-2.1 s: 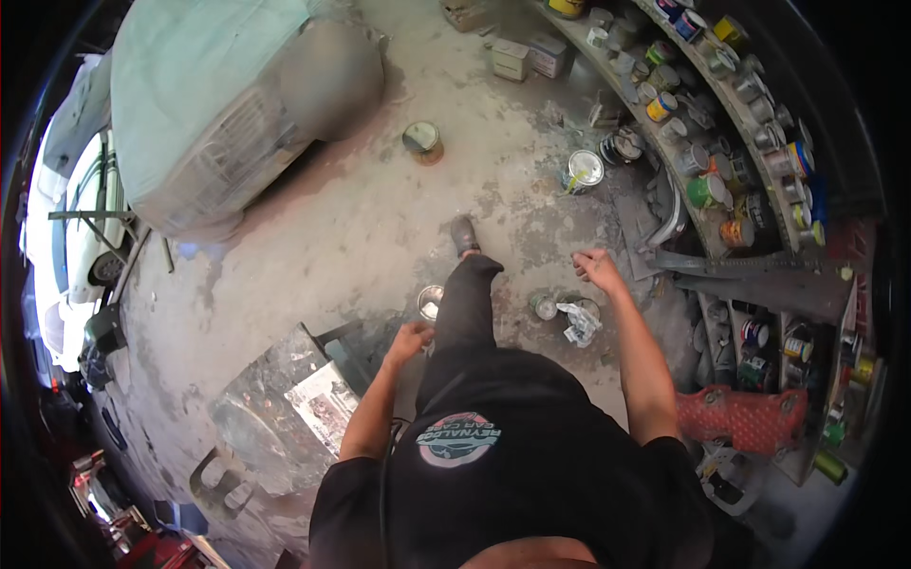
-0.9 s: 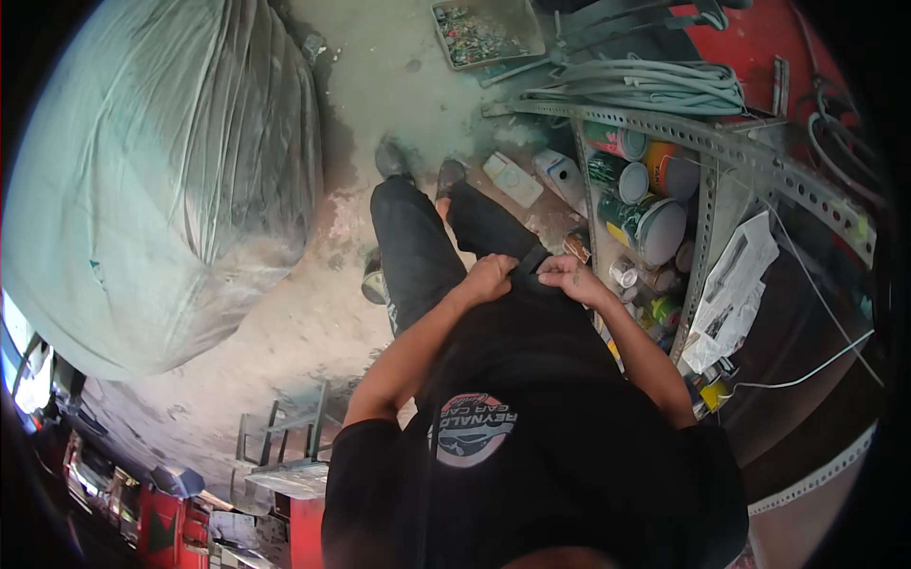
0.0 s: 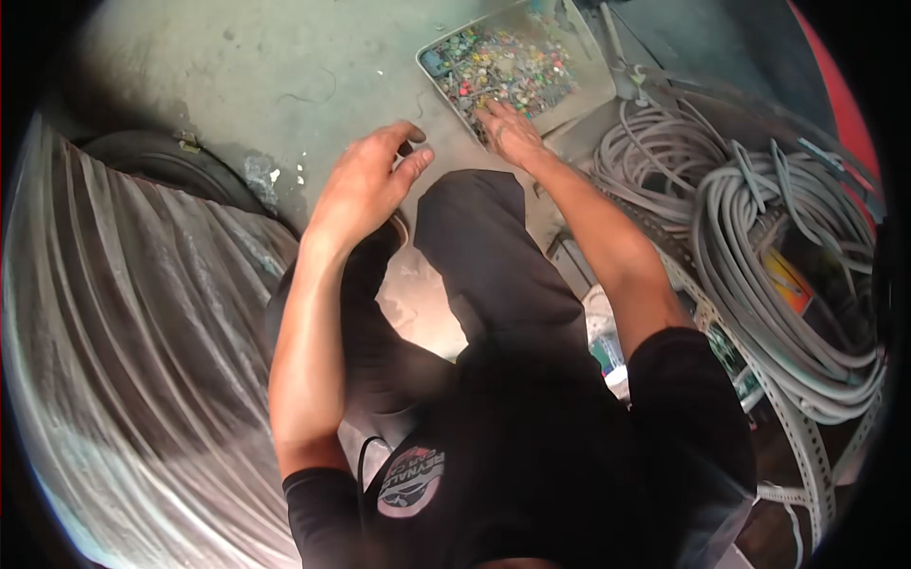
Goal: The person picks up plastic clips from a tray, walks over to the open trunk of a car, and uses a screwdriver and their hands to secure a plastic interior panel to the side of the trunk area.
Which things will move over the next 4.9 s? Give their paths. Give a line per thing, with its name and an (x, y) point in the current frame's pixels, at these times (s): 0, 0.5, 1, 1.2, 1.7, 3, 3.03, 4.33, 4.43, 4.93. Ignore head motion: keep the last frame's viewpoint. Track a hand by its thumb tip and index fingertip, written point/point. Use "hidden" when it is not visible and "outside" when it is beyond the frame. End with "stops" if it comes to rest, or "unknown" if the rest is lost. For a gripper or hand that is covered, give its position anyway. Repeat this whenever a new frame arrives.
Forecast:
beige plastic clip: hidden hidden hidden hidden hidden hidden hidden (642, 376) (622, 355) (537, 246)
left hand: (427, 154)/(416, 140) (426, 240)/(396, 200) (453, 255)/(420, 213) (453, 235)/(435, 196) (456, 240)/(429, 198) (464, 253)/(446, 210) (463, 252)/(446, 209) (486, 218)/(469, 192) (505, 225)/(490, 197) (545, 260)/(537, 222)
right hand: (490, 128)/(477, 114) (494, 94)/(483, 82) (520, 89)/(512, 72) (477, 114)/(464, 101) (489, 97)/(482, 93) (508, 101)/(490, 85) (506, 100)/(488, 87) (638, 343)/(597, 349) (617, 318)/(575, 320) (558, 229)/(529, 239)

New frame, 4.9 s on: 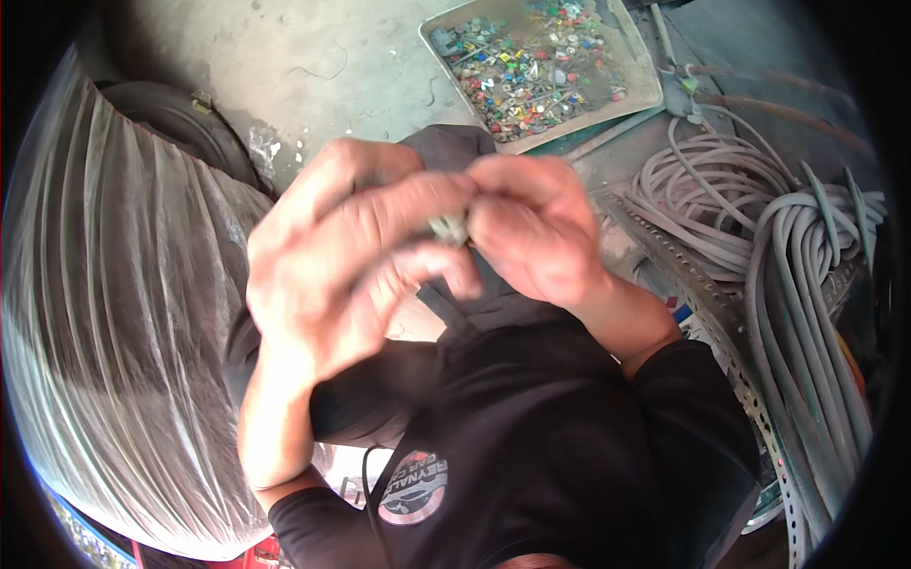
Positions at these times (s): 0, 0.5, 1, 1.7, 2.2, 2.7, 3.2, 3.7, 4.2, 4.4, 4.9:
beige plastic clip: (450, 228) (433, 265) (418, 301) (420, 331) (422, 351) (440, 312) (463, 304) hidden hidden hidden hidden
left hand: (462, 259)/(449, 180) (537, 458)/(540, 438) (426, 313)/(407, 258) (467, 448)/(459, 417) (446, 378)/(424, 315) (452, 332)/(442, 285) (454, 323)/(463, 286) (450, 312)/(464, 277) (553, 500)/(577, 469) (541, 410)/(565, 376) (442, 260)/(460, 230)
right hand: (493, 200)/(447, 219) (452, 58)/(458, 31) (518, 79)/(514, 72) (508, 69)/(500, 59) (488, 54)/(478, 48) (509, 74)/(496, 71) (515, 103)/(508, 98) (548, 57)/(547, 46) (523, 101)/(523, 91) (509, 96)/(512, 81) (540, 77)/(567, 55)

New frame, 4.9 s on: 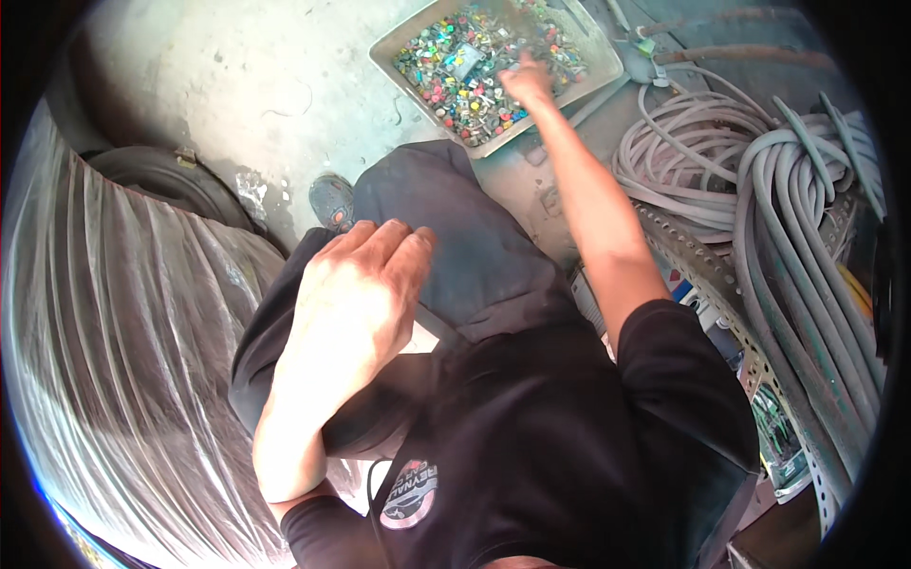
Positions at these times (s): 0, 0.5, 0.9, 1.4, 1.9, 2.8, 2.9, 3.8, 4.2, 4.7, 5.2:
left hand: (407, 275)/(418, 244) (415, 274)/(426, 249) (410, 278)/(417, 256) (408, 282)/(412, 261) (410, 287)/(414, 268) (412, 292)/(414, 277) (409, 295)/(413, 280) (415, 306)/(418, 292) stops
right hand: (499, 75)/(522, 47) (421, 109)/(422, 79) (493, 93)/(503, 77) (459, 103)/(464, 86) (436, 121)/(433, 103) (456, 130)/(455, 125) (479, 120)/(476, 120) (518, 60)/(538, 47) (466, 101)/(474, 78) (486, 63)/(496, 38) (533, 52)/(534, 60)

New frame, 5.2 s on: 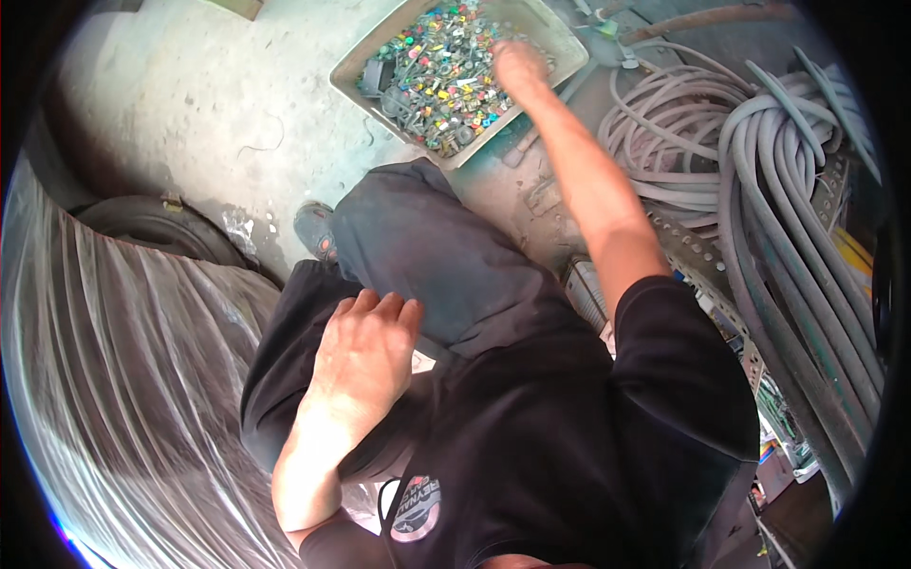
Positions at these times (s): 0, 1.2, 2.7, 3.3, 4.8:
left hand: (403, 331)/(404, 319) (393, 338)/(396, 321) (397, 335)/(397, 327) (390, 341)/(392, 329) (353, 266)/(343, 239)
right hand: (499, 52)/(501, 60) (534, 43)/(534, 39) (479, 40)/(473, 15) (486, 36)/(472, 16) (444, 54)/(425, 56)

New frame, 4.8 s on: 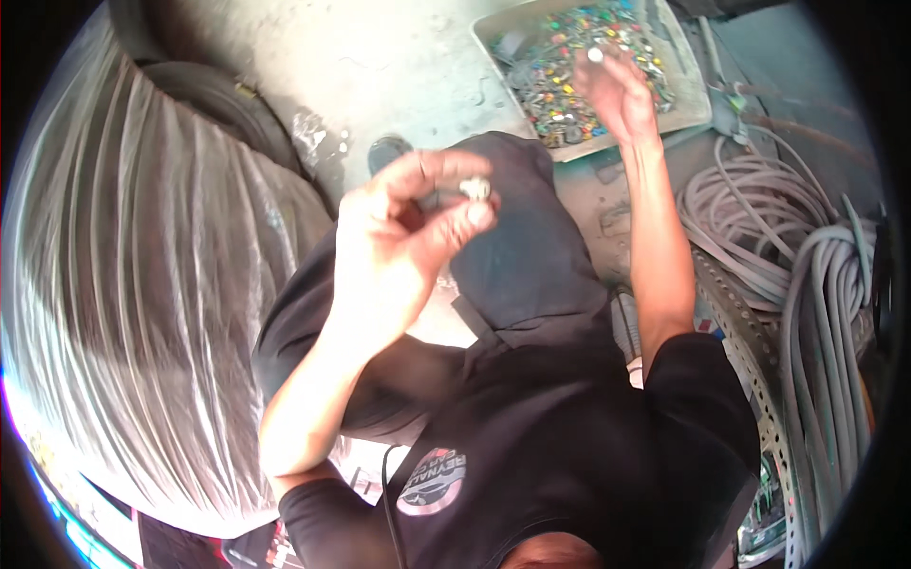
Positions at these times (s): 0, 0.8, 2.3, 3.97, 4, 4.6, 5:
beige plastic clip: (475, 188) (459, 156) (460, 230) (450, 177) (453, 178) (482, 212) (485, 229)
white round plastic clip: (595, 55) (478, 155) (477, 251) (444, 206) (447, 208) (469, 235) (475, 251)
left hand: (486, 215)/(481, 183) (480, 171)/(474, 142) (456, 246)/(488, 224) (436, 153)/(464, 165) (439, 157)/(468, 168) (472, 203)/(493, 208) (476, 223)/(500, 223)
right hand: (605, 57)/(587, 50) (494, 164)/(480, 157) (626, 56)/(624, 50) (555, 75)/(569, 52) (562, 81)/(574, 62) (578, 98)/(581, 89) (615, 79)/(632, 71)

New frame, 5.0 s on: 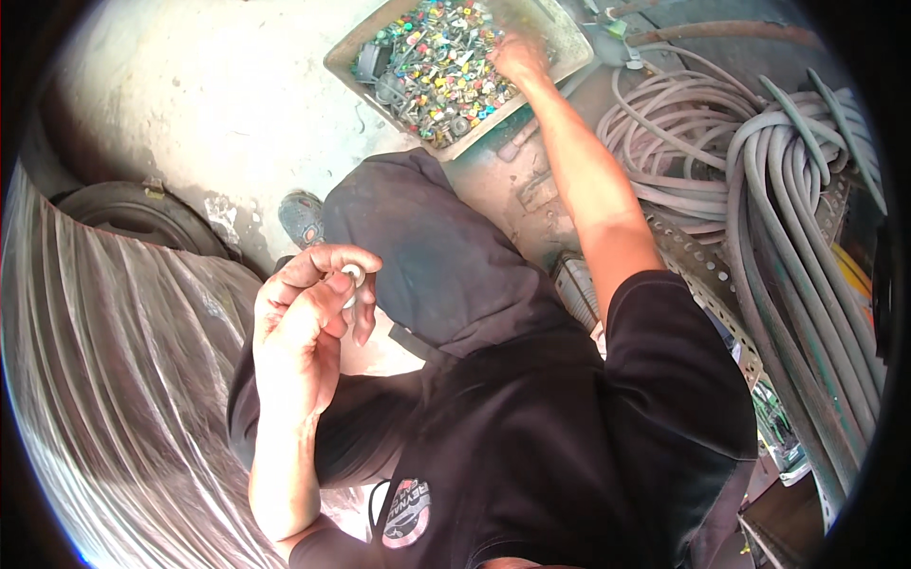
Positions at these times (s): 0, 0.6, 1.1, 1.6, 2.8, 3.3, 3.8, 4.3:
left hand: (338, 273)/(367, 262) (343, 283)/(370, 271) (345, 288)/(378, 267) (333, 284)/(368, 268) (336, 289)/(374, 275) (343, 290)/(379, 275) (344, 293)/(379, 277) (342, 300)/(378, 280)
right hand: (491, 55)/(507, 41) (489, 57)/(498, 51) (492, 63)/(498, 70) (479, 77)/(482, 85) (529, 43)/(534, 40) (528, 54)/(526, 46) (523, 56)/(524, 47) (514, 57)/(510, 52)

